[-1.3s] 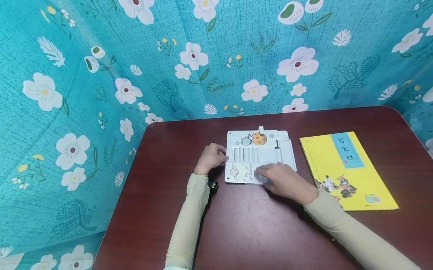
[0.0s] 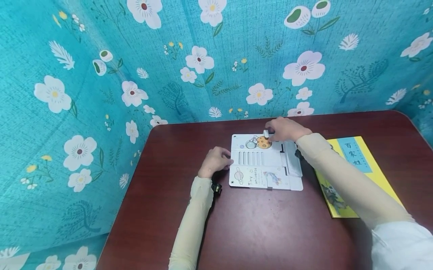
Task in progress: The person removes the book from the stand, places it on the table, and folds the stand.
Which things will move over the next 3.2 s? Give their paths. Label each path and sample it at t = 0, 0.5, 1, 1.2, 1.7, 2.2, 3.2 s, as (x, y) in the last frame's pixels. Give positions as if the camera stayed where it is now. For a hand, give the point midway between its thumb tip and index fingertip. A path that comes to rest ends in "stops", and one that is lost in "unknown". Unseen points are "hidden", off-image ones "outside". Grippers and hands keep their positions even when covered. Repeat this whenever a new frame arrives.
right hand: (271, 135) (271, 137) (271, 138) (271, 137) (278, 141) (284, 147) unknown

